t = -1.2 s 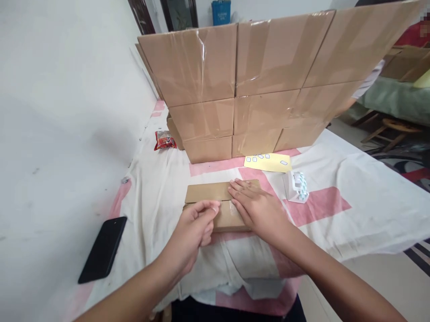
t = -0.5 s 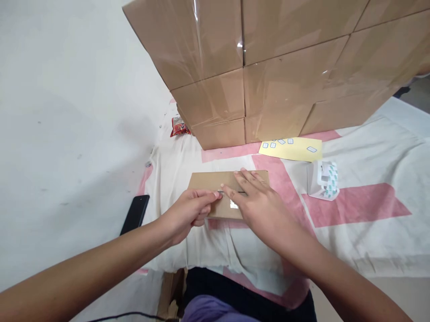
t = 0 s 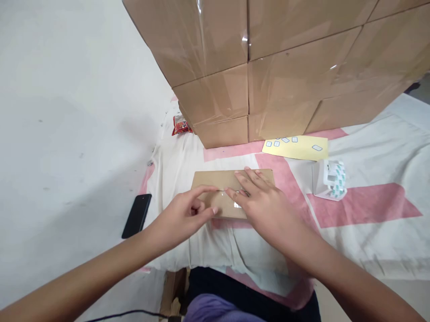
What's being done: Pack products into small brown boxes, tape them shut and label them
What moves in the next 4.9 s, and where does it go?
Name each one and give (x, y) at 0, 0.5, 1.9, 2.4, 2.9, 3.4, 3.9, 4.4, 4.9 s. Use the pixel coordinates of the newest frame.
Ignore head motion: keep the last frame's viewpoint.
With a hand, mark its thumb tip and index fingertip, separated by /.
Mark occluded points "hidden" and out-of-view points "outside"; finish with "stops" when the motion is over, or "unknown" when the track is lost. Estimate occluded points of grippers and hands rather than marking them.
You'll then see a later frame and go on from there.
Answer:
left hand: (220, 207)/(221, 195) (221, 219)/(223, 195) (225, 216)/(224, 190) (223, 212)/(226, 191) (219, 209)/(226, 191) (219, 208)/(226, 191) (222, 212)/(226, 192) stops
right hand: (241, 198)/(227, 189) (245, 193)/(230, 187) (310, 192)/(297, 183) (304, 141)/(296, 138) (303, 147)/(294, 142) (306, 151)/(294, 144) unknown

